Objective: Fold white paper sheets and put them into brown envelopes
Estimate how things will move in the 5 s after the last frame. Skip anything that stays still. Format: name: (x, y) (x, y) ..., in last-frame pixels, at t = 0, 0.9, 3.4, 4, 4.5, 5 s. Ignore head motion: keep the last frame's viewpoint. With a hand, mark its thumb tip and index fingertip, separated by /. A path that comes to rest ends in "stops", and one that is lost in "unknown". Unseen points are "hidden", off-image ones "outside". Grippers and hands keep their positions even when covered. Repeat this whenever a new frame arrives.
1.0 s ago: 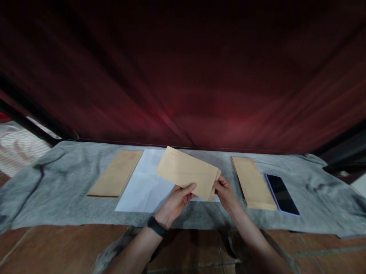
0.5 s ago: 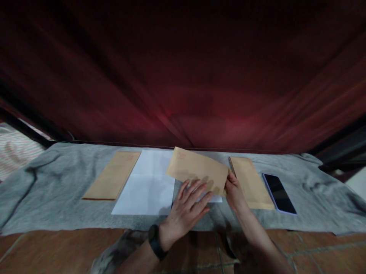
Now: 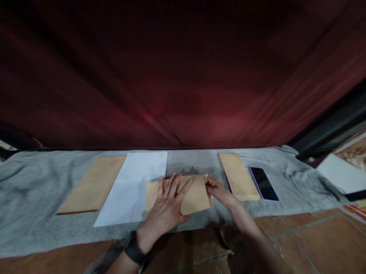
brown envelope: (178, 195) (182, 194) (197, 214) (194, 206) (186, 199) (165, 184)
left hand: (188, 213)/(190, 181) (188, 210)/(192, 182) (191, 218)/(213, 208) (188, 215)/(207, 198) (183, 214)/(194, 189) (165, 198)/(164, 170)

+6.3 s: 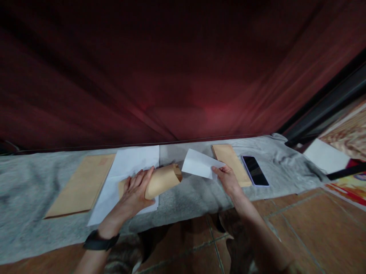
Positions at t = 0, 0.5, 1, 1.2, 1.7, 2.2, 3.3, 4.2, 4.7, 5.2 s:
brown envelope: (152, 183) (152, 182) (159, 183) (163, 181) (169, 182) (170, 182) (184, 163) (187, 169) stops
folded white paper: (201, 164) (197, 177) (197, 176) (197, 175) (196, 173) hidden hidden hidden hidden hidden
left hand: (149, 197)/(152, 169) (150, 194)/(155, 169) (159, 194)/(164, 170) (162, 194)/(167, 169) (168, 194)/(172, 169) (170, 194)/(175, 169) (195, 186)/(190, 182) (184, 192)/(181, 180) (183, 181)/(183, 173) (195, 165)/(191, 155)
right hand: (212, 168)/(211, 167) (207, 174)/(205, 172) (204, 175)/(202, 176) (203, 173)/(203, 172) (198, 176)/(199, 178) (195, 177)/(194, 178) (198, 180)/(198, 176) (192, 189)/(187, 179) (189, 194)/(186, 181) (187, 194)/(187, 181)

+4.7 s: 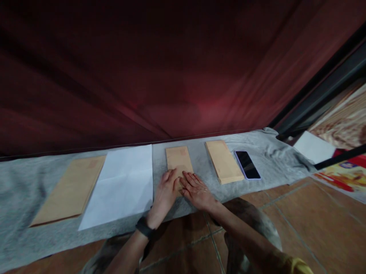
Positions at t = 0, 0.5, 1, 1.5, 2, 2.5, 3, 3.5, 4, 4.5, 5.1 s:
left hand: (177, 180)/(176, 171) (188, 163)/(184, 154) (175, 171)/(171, 160) (181, 199)/(181, 188) (176, 192)/(179, 187) (181, 203)/(187, 192) (181, 208)/(184, 191) (182, 207)/(181, 192) (181, 207)/(174, 192) (190, 209)/(191, 193) (192, 213)/(186, 194)
right hand: (183, 192)/(180, 179) (181, 192)/(181, 180) (182, 193)/(181, 179) (187, 197)/(182, 185) (190, 187)/(185, 185) (188, 193)/(181, 185) (184, 210)/(182, 190) (190, 207)/(189, 189) (194, 203)/(193, 187) (191, 203)/(187, 189) (193, 204)/(189, 190)

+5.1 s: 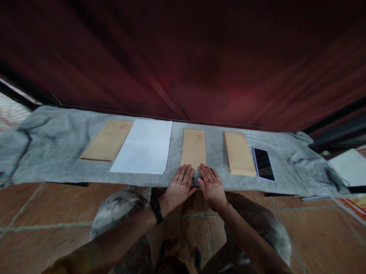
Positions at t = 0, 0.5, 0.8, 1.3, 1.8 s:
left hand: (196, 188)/(194, 171) (194, 187)/(190, 169) (193, 186)/(191, 169) (193, 186)/(189, 169) (185, 171)/(187, 166)

